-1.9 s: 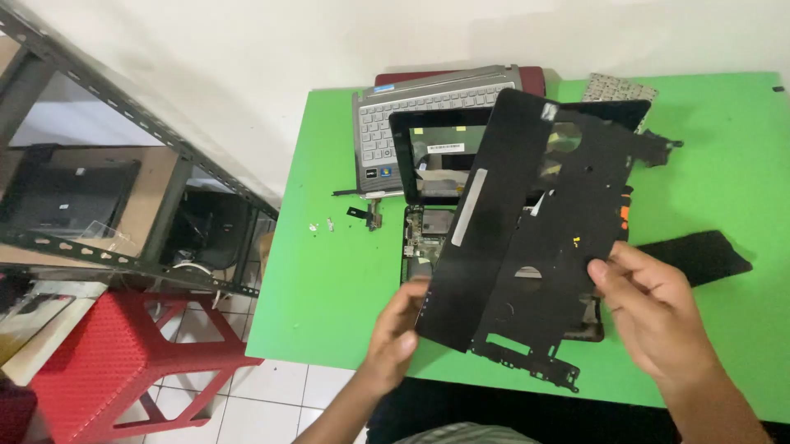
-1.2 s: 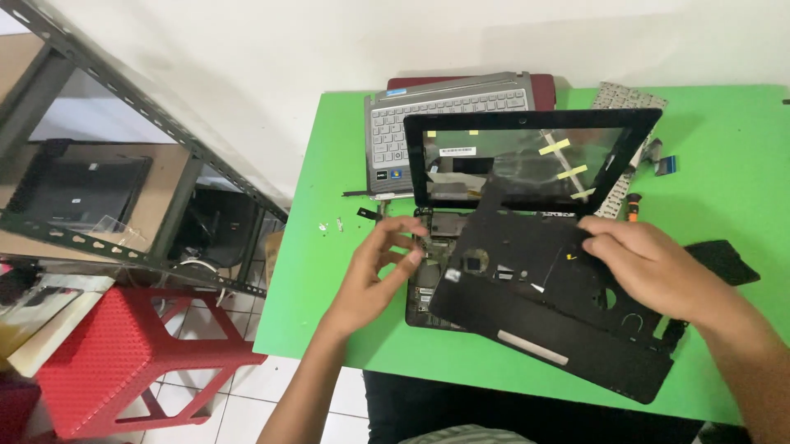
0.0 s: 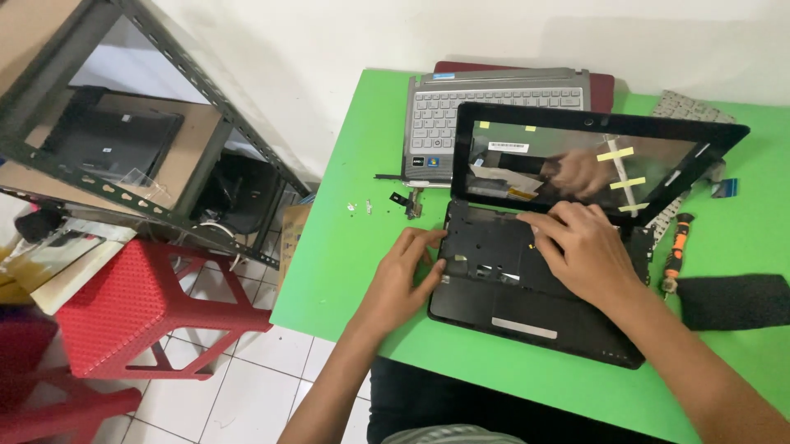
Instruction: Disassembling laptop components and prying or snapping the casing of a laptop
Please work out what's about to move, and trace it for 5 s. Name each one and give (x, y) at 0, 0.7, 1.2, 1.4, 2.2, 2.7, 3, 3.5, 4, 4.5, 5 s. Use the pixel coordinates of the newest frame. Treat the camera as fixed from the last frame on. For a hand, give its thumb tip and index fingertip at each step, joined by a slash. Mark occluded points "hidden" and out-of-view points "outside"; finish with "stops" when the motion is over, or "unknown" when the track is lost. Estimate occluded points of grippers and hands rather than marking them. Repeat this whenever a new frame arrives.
black palmrest top cover: (541, 281) (540, 285) (537, 287) (537, 286) (535, 283) (532, 282) (532, 281) (536, 276) (550, 262) stops
maroon ASUS netbook: (549, 212) (549, 212) (549, 212) (549, 212) (549, 212) (549, 212) (549, 212) (556, 218) (571, 210) (575, 213) (568, 211)
left hand: (442, 266)/(447, 237) (482, 349)/(498, 295) (488, 342)/(493, 292) (487, 339)/(493, 295) (478, 336)/(491, 306) (472, 333)/(484, 303) (482, 330)/(486, 311) (541, 337)/(547, 336) (565, 322)/(571, 317) (564, 328)/(566, 328) (537, 323)/(554, 300)
right hand: (537, 228)/(524, 218) (592, 309)/(590, 273) (571, 361)/(585, 310) (570, 365)/(581, 312) (577, 356)/(579, 321) (573, 355)/(580, 321) (576, 360)/(596, 306) (572, 354)/(598, 304) (617, 327)/(636, 320) (626, 333)/(631, 334) (621, 336)/(632, 332)

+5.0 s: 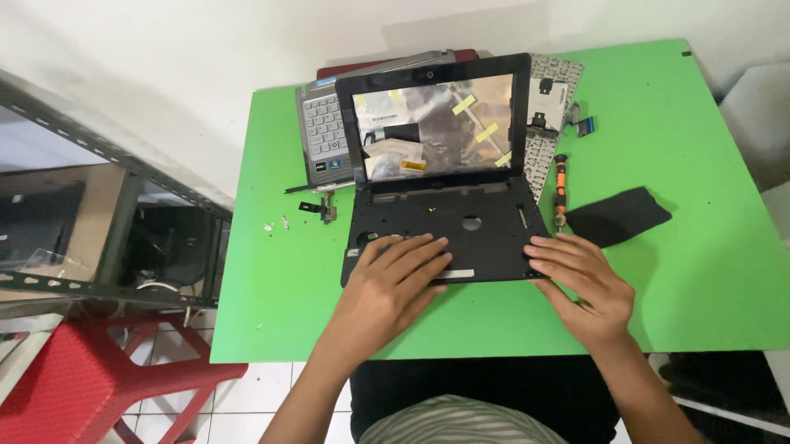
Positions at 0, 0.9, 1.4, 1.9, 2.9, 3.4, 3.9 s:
black palmrest top cover: (444, 232) (449, 237) (451, 235) (450, 234) (452, 240) (457, 243) (446, 241)
left hand: (446, 286)/(452, 261) (428, 293)/(439, 287) (366, 296)/(368, 289) (371, 291)/(368, 289) (394, 303)/(410, 297) (417, 300)/(418, 298) (407, 290)/(399, 283)
right hand: (524, 276)/(529, 270) (500, 279)/(502, 288) (516, 275)/(517, 266) (518, 277)/(513, 270) (425, 299)/(424, 297) (433, 306)/(428, 295) (547, 286)/(553, 276)

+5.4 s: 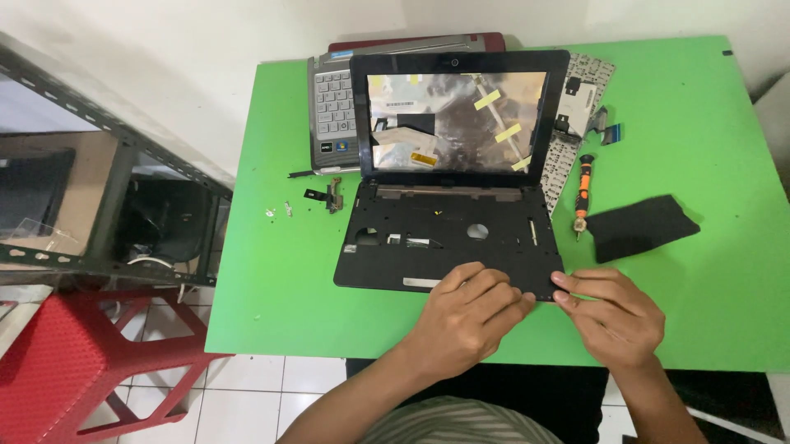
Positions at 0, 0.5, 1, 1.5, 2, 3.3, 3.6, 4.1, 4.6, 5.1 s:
black palmrest top cover: (449, 237) (452, 233) (451, 237) (464, 234) (458, 238) (455, 243) (457, 245) (456, 248) stops
left hand: (526, 302)/(529, 300) (529, 286)/(541, 276) (518, 296)/(535, 292) (429, 275)/(428, 266) (408, 289)/(373, 224) (339, 265)/(359, 260) (365, 284)/(366, 278) (354, 275)/(365, 262) (343, 263)/(350, 241) (392, 142)/(378, 74)
right hand: (550, 296)/(563, 304) (551, 279)/(566, 254) (551, 278)/(552, 269) (580, 260)/(575, 255) (528, 290)/(549, 263) (570, 291)/(573, 280) (555, 288)/(566, 295) (558, 286)/(563, 286) (567, 303)/(557, 287) (496, 327)/(474, 299)

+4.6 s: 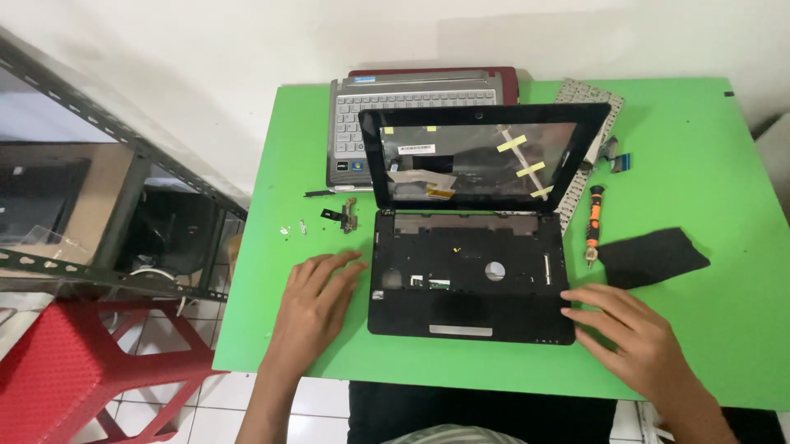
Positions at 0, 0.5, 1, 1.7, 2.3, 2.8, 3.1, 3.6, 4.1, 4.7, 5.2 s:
maroon ASUS netbook: (472, 220) (472, 220) (475, 245) (478, 271) (476, 275) (465, 143) (529, 112) (590, 87) (562, 103) (564, 102) (498, 191)
silver laptop base with keyboard: (395, 106) (395, 106) (395, 106) (395, 106) (395, 106) (395, 106) (391, 128) (410, 128) (345, 83) (409, 117) (413, 123)
left hand: (355, 284)/(364, 263) (414, 170)/(407, 107) (433, 235)/(434, 201) (437, 333)/(434, 323) (399, 308)/(383, 272) (353, 180)/(336, 142) (363, 141)/(306, 121) (365, 158)/(316, 119) (267, 120)/(253, 110) (335, 138)/(325, 128) (381, 176)/(353, 131)
right hand: (575, 332)/(566, 315) (506, 354)/(484, 325) (505, 345)/(489, 323) (576, 343)/(569, 328) (560, 305)/(572, 280) (555, 210)/(558, 157) (607, 186)/(612, 152) (649, 181)/(646, 161) (634, 184)/(626, 163) (632, 185)/(631, 166) (587, 250)/(577, 214)

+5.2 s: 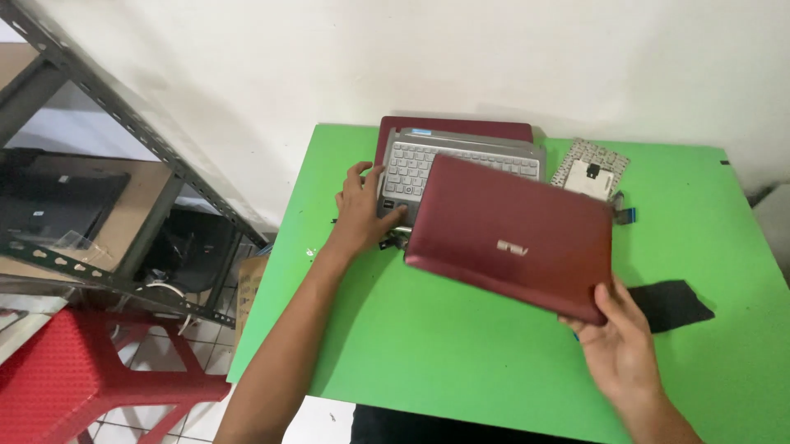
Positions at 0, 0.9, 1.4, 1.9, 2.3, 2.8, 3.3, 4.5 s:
maroon ASUS netbook: (511, 234) (482, 277) (462, 307) stops
silver laptop base with keyboard: (438, 166) (463, 172) (487, 192) (477, 168) (457, 171) (466, 174) stops
black cloth: (669, 306) (669, 306) (669, 306) (669, 306) (669, 306) (660, 305) (538, 299) (478, 253)
left hand: (404, 211)/(382, 169) (418, 227)/(393, 163) (424, 248)/(399, 175) (421, 232)/(402, 165) (411, 223)/(389, 160) (407, 215)/(400, 172) (458, 279)/(455, 249) (473, 220)/(460, 225)

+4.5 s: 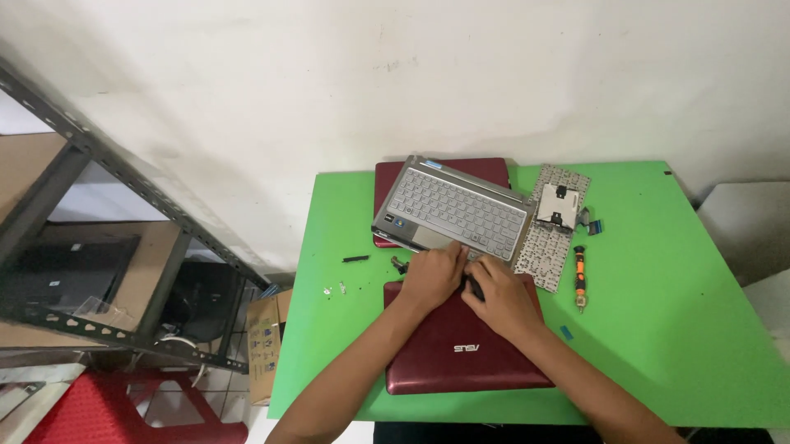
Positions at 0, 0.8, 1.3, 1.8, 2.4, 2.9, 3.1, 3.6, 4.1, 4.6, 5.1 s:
black cloth: (475, 287) (480, 283) (483, 281) (483, 276) (474, 283) (465, 297) (466, 288) (483, 308) (493, 312) (497, 314) (492, 305)
left hand: (466, 255)/(455, 260) (465, 261)/(455, 268) (462, 264)/(455, 268) (462, 265)/(457, 268) (464, 262)/(453, 269) (463, 262)/(460, 275) (460, 268)/(462, 274) (464, 273)/(464, 276) (465, 282)/(466, 279) stops
right hand: (466, 280)/(468, 275) (465, 282)/(467, 273) (466, 280)/(468, 274) (465, 280)/(467, 276) (462, 288)/(468, 280) (452, 293)/(451, 289) (451, 297)/(450, 292) (444, 320)/(447, 314) (445, 317)/(448, 313) (446, 320)/(450, 318) (449, 308)/(453, 305)

